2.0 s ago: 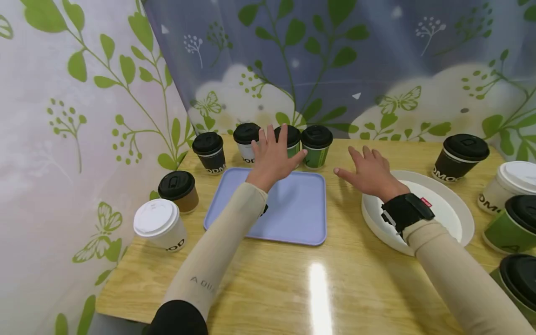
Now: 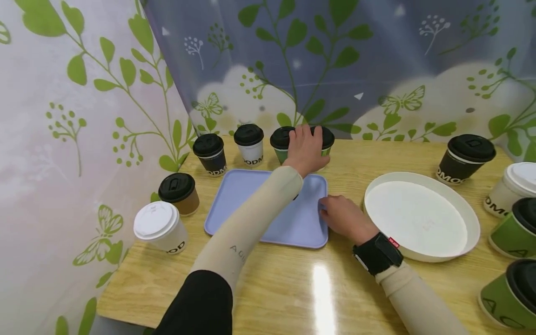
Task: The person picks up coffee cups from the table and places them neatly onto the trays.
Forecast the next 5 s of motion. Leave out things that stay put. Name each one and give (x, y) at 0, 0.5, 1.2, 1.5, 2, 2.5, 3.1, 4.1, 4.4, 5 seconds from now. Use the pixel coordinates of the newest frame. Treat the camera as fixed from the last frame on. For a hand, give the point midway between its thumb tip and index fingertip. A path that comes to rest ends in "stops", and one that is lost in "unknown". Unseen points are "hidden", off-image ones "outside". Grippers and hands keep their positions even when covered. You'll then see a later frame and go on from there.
green paper cup with black lid: (319, 146) (319, 146) (320, 147) (319, 147) (320, 147) (328, 148) (331, 149) (331, 150) (316, 148) (267, 147)
left hand: (322, 144) (332, 141) (327, 141) (327, 138) (328, 139) (336, 138) (340, 140) (339, 141) (323, 138) (274, 135)

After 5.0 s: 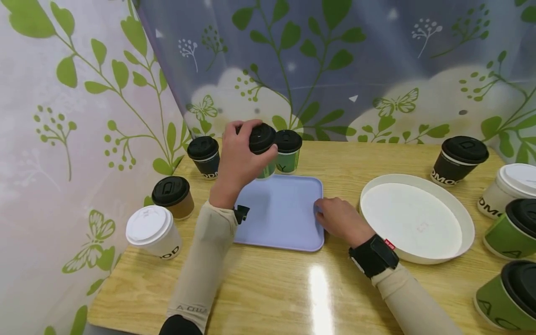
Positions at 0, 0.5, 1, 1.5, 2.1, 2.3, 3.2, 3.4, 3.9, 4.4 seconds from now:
green paper cup with black lid: (262, 150) (243, 151) (234, 156) (233, 163) (234, 168) (234, 169) (235, 178) (235, 178) stops
left hand: (268, 137) (248, 136) (240, 142) (239, 147) (240, 151) (241, 153) (242, 160) (242, 161) (240, 164) (236, 162)

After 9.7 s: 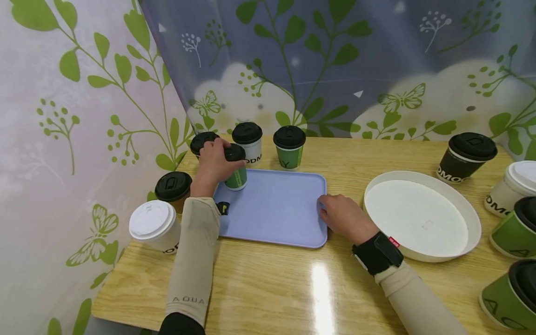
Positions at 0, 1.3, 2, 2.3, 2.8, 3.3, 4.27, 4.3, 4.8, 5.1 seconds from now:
left hand: (238, 156) (234, 147) (200, 172) (186, 187) (180, 202) (182, 207) stops

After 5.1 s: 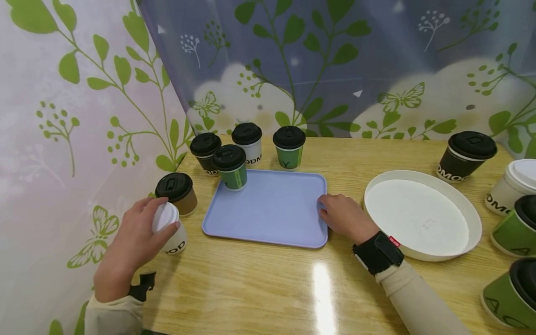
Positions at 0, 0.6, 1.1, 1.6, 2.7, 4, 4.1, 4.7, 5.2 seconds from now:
white paper cup with white lid: (162, 228) (166, 228) (173, 222) (184, 211) (205, 195) (215, 198) stops
left hand: (178, 209) (181, 209) (181, 203) (193, 195) (215, 180) (225, 184) (227, 185) stops

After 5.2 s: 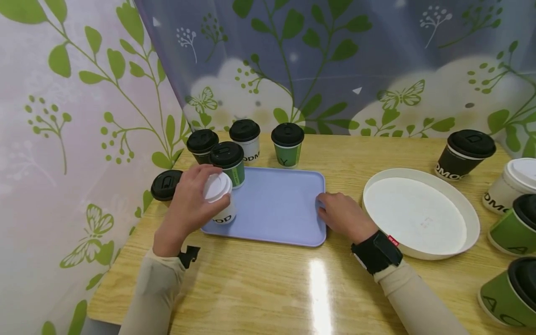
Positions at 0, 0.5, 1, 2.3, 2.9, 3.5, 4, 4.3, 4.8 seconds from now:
left hand: (228, 184) (229, 185) (227, 185) (228, 188) (228, 186) (195, 180) (176, 178) (180, 178) (186, 181)

